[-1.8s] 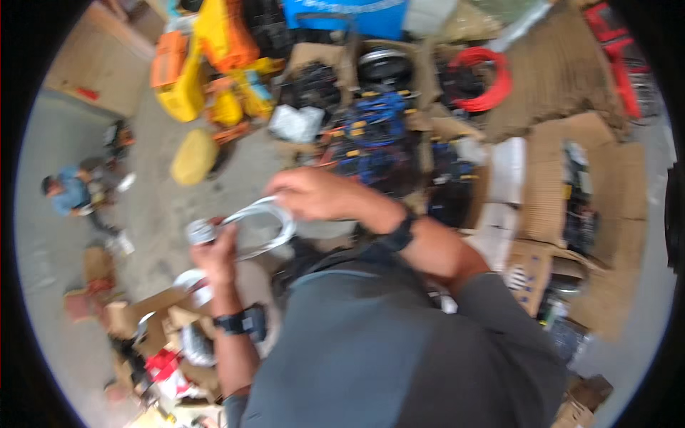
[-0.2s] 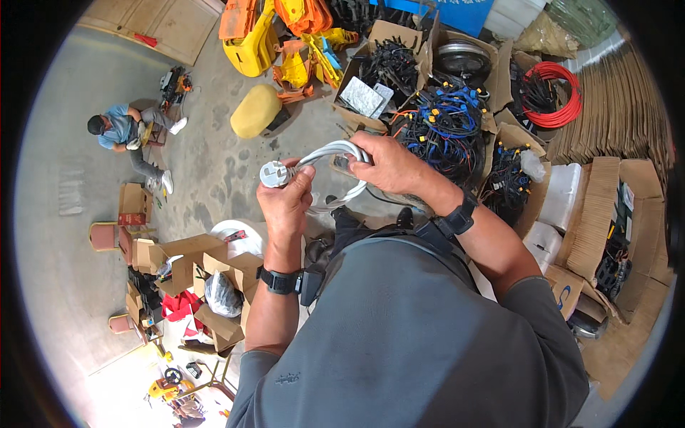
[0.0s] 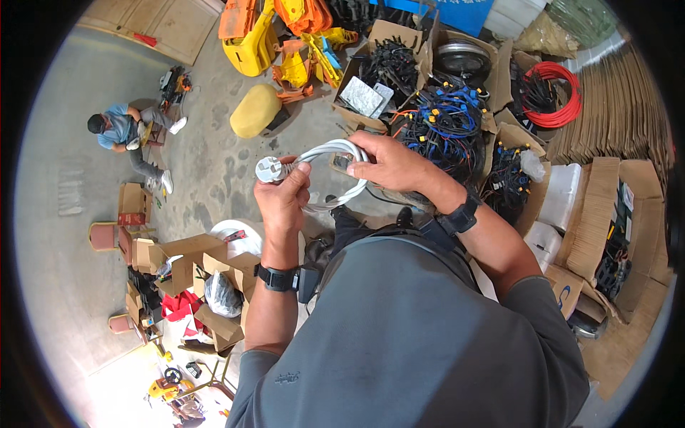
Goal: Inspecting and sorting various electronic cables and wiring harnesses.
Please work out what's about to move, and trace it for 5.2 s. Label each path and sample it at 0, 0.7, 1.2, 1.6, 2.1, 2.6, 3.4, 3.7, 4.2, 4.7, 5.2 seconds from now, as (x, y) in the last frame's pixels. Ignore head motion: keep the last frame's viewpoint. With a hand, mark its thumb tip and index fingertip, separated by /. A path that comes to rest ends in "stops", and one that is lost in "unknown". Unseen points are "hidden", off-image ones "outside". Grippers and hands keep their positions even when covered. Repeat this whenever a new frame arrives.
coiled white power cord: (325, 173) (347, 162) (348, 173) (349, 182) (353, 182) (340, 176) (325, 162) (335, 165) (339, 174) (330, 205) (324, 211)
left hand: (306, 165)/(295, 157) (287, 171)/(342, 169) (311, 172)/(336, 175) (332, 180)/(343, 183) (312, 159)/(341, 175) (303, 155)/(322, 167) (274, 149)/(306, 144) (298, 160)/(323, 161) (308, 162)/(321, 170) (304, 189)/(315, 188) (290, 198)/(305, 192)
right hand: (351, 170)/(350, 157) (367, 122)/(355, 133) (363, 135)/(352, 158) (352, 141)/(353, 163) (352, 144)/(347, 164) (346, 151)/(332, 151) (358, 132)/(345, 148) (358, 124)/(350, 138) (339, 158)/(339, 160) (329, 192)/(307, 173) (320, 194)/(313, 184)

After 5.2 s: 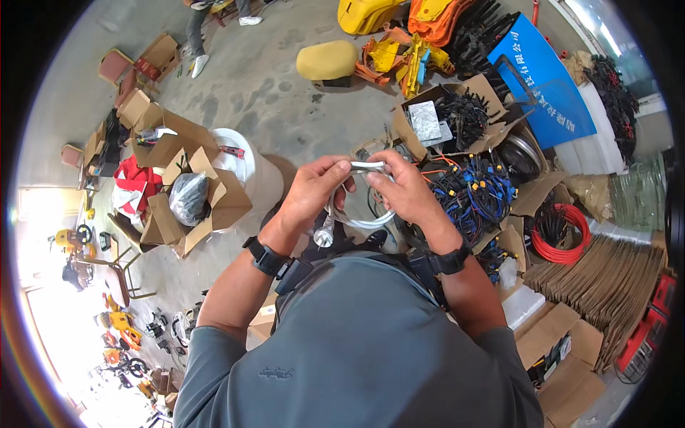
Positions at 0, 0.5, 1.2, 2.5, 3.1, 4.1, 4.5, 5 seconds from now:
coiled white power cord: (362, 196) (363, 195) (373, 206) (378, 200) (386, 184) (393, 190) (385, 199) (382, 189)
left hand: (346, 163)/(357, 168) (346, 159)/(357, 173) (355, 170)/(367, 170) (377, 176)/(384, 164) (376, 171)/(381, 159) (383, 184)/(384, 186) (384, 198)/(384, 194) (377, 170)/(379, 166)
right hand: (370, 179)/(368, 166) (386, 179)/(378, 170) (391, 180)/(382, 178) (400, 181)/(392, 165) (393, 187)/(391, 170) (399, 193)/(394, 178) (398, 189)/(392, 184) (393, 182)/(391, 170)

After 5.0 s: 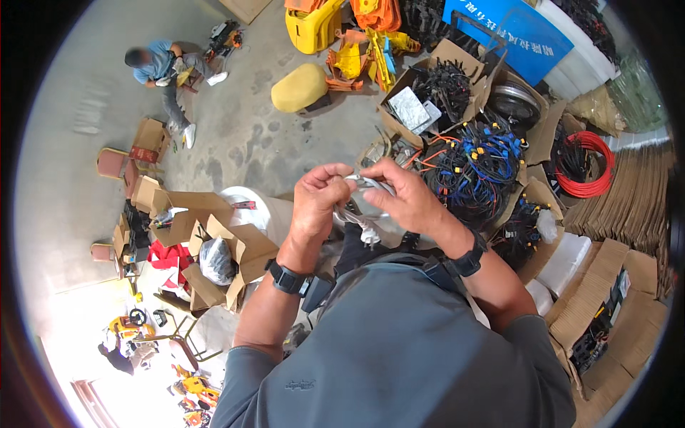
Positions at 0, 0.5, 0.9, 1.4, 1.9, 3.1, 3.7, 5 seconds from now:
coiled white power cord: (363, 198) (385, 177) (357, 157) (371, 181) (275, 195) (302, 104) (312, 97) (300, 134)
left hand: (351, 183)/(353, 177) (366, 185)/(372, 176) (343, 166)/(348, 165) (362, 199)/(367, 188) (271, 198)/(277, 189) (288, 126)/(295, 115) (289, 129)/(295, 109) (282, 150)/(291, 125)
right hand: (370, 188)/(366, 177) (393, 150)/(392, 144) (399, 154)/(395, 142) (389, 184)/(382, 185) (340, 190)/(336, 187) (305, 160)/(311, 144) (303, 157)/(323, 131) (305, 158)/(311, 155)

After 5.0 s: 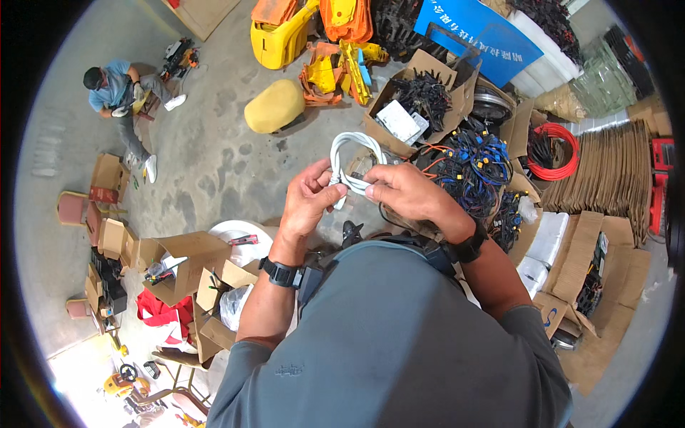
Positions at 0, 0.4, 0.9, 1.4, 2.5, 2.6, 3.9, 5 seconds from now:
coiled white power cord: (358, 165) (350, 165) (389, 157) (432, 217) (276, 247) (269, 251) (210, 280) hidden
left hand: (346, 184)/(339, 155) (335, 167)/(331, 151) (354, 160)/(355, 145) (427, 215)/(407, 194) (318, 260)/(306, 252) (309, 261)/(298, 254) (213, 298)/(203, 291) (354, 311)/(347, 308)
right hand: (369, 191)/(367, 186) (355, 183)/(347, 178) (379, 196)/(373, 177) (478, 215)/(468, 207) (464, 237)/(462, 238) (462, 237)/(461, 239) (457, 252)/(456, 254) (484, 256)/(482, 256)

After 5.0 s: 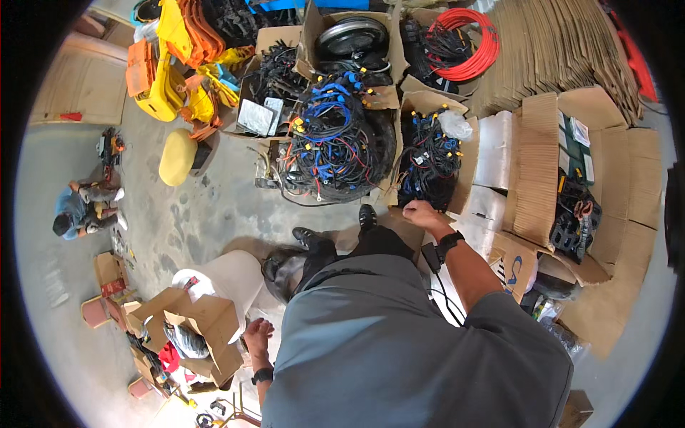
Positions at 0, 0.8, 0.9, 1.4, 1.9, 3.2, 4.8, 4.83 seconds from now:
coiled blue and black wiring harness with red lead: (330, 104) (330, 104) (330, 104) (330, 104) (334, 101) (267, 224) (225, 250) (225, 249)
left hand: (264, 321)/(264, 319) (272, 316)/(269, 312) (274, 317)/(271, 312) (280, 327)/(277, 324) (290, 345)/(287, 342) (264, 259)/(211, 232) (217, 269)/(209, 253) (216, 269)/(207, 252)
right hand: (402, 213)/(403, 212) (383, 177)/(382, 174) (384, 179)/(384, 177) (343, 142)/(340, 125) (336, 143)/(334, 119) (291, 241)/(272, 214) (258, 242)/(246, 214) (261, 240)/(250, 214)

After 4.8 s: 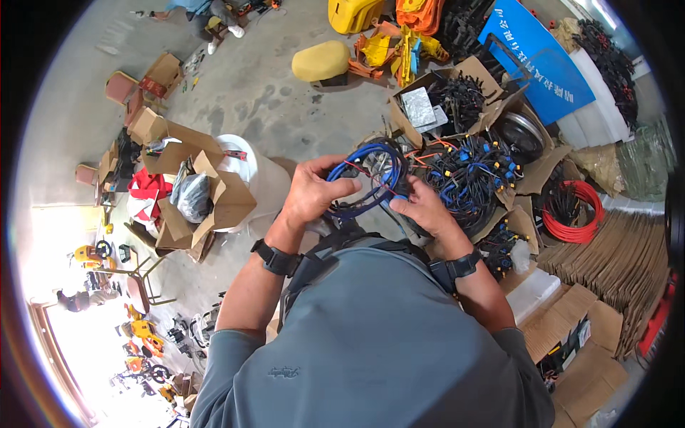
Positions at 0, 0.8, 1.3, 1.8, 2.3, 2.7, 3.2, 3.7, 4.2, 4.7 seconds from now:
coiled blue and black wiring harness with red lead: (366, 179) (363, 159) (390, 169) (411, 184) (438, 186) (433, 149) (404, 153) (429, 189) (425, 221) (385, 219)
left hand: (357, 186)/(356, 165) (337, 158)/(338, 152) (345, 142)/(348, 153) (374, 160)/(371, 165) (381, 146)/(382, 159) (387, 108)/(387, 124) (337, 110)/(345, 124) (353, 137)/(360, 151) (381, 186)/(381, 193) (357, 201)/(357, 194)
right hand: (392, 202)/(393, 175) (430, 238)/(428, 237) (453, 242)/(448, 244) (493, 233)/(490, 235) (509, 234)/(507, 234) (464, 240)/(466, 233) (501, 242)/(501, 238) (535, 234)/(531, 233) (554, 234)/(552, 227) (566, 197)/(564, 191)

